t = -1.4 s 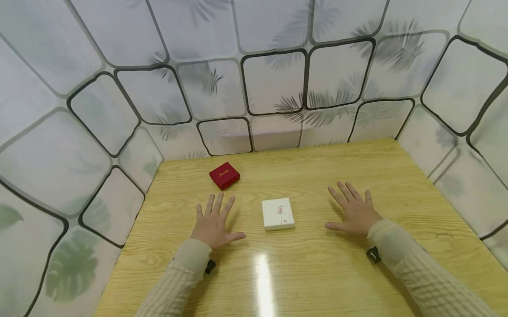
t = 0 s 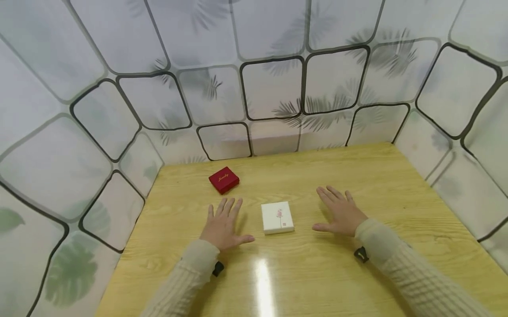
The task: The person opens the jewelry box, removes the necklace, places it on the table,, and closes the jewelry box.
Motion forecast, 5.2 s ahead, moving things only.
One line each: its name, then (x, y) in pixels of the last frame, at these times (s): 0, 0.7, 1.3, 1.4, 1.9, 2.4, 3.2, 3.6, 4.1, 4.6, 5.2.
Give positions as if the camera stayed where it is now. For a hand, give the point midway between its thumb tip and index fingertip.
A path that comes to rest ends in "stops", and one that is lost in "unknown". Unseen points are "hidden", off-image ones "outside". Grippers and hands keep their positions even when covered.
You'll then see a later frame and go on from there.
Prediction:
left hand: (248, 218) (262, 217) (272, 217) (272, 218) (272, 218) (268, 219) (266, 221) stops
right hand: (315, 207) (298, 207) (279, 213) unknown

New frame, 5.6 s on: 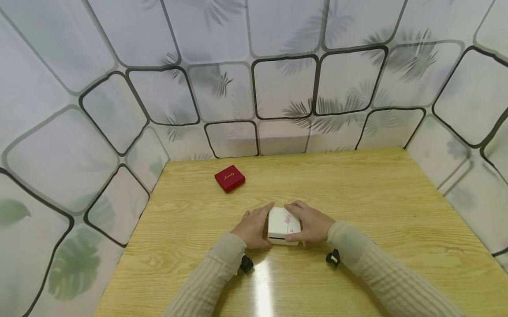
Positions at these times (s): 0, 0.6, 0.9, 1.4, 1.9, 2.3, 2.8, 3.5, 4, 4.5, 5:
white box lid with pink print: (283, 222) (287, 220) (290, 217) (299, 211) (315, 202) (328, 196) (337, 195) (354, 188) (366, 188) (368, 195) (370, 196)
white jewelry box base: (282, 241) (280, 237) (281, 236) (283, 231) (282, 230) (282, 230) hidden hidden hidden (281, 232) (281, 232)
right hand: (284, 220) (288, 219) (290, 217) (299, 211) (316, 202) (330, 195) (339, 195) (356, 189) (367, 189) (370, 195) (371, 194)

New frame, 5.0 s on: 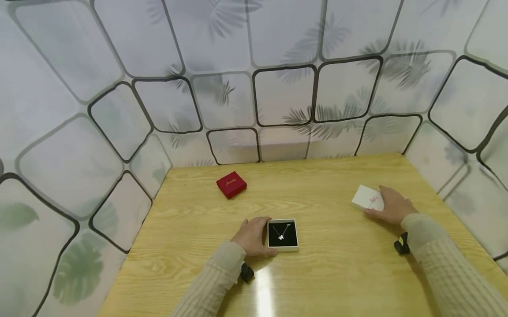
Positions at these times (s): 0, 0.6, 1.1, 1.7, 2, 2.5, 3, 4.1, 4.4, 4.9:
right hand: (371, 198) (349, 191) (332, 195) (321, 201) (316, 203) (305, 209) (290, 224) (287, 235) stops

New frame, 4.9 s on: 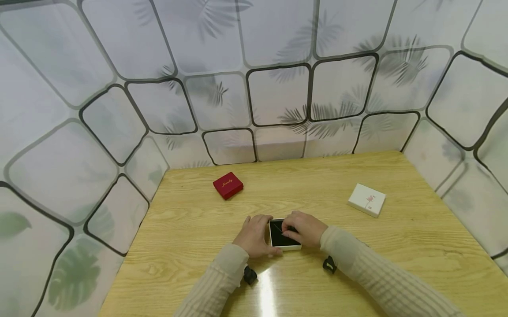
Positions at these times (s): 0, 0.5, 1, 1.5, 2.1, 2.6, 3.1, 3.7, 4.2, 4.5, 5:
right hand: (284, 235) (284, 238) (283, 241) (285, 244) (286, 247) (289, 239) (291, 221) stops

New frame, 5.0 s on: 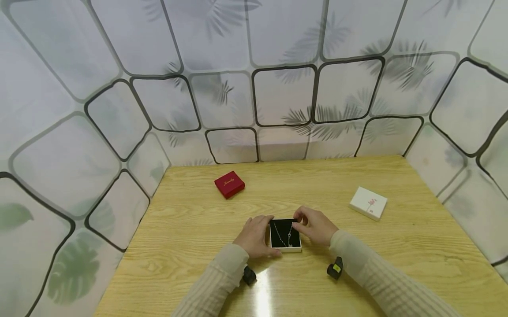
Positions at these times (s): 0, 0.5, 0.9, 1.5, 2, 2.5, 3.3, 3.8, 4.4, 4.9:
black velvet insert pad: (285, 233) (285, 234) (285, 230) (285, 221) (284, 218) (283, 219) (280, 215) stops
silver pendant necklace: (289, 241) (288, 242) (287, 239) (287, 232) (286, 231) (287, 232) (284, 227) (281, 224) (281, 221) (279, 219)
left hand: (277, 234) (277, 232) (274, 222) (276, 219) (276, 221) (277, 222) (273, 216) stops
right hand: (292, 222) (291, 223) (292, 218) (293, 210) (293, 208) (294, 209) (295, 210) (285, 229) (283, 223) (281, 228)

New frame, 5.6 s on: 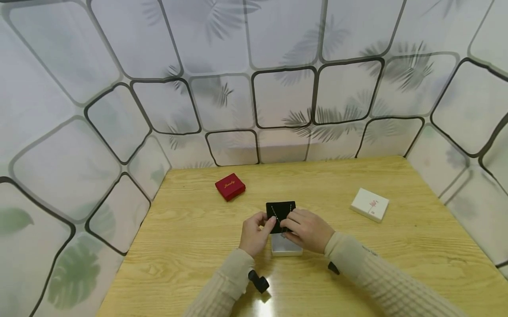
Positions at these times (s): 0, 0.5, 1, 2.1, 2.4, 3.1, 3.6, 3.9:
black velvet insert pad: (280, 216) (280, 216) (280, 218) (284, 222) (285, 223) (287, 224) stops
silver pendant necklace: (279, 220) (279, 221) (285, 223) (287, 210) (289, 202) (291, 194) (293, 192) (294, 190)
right hand: (281, 230) (283, 226) (288, 226) (290, 204) (290, 197) (291, 189) stops

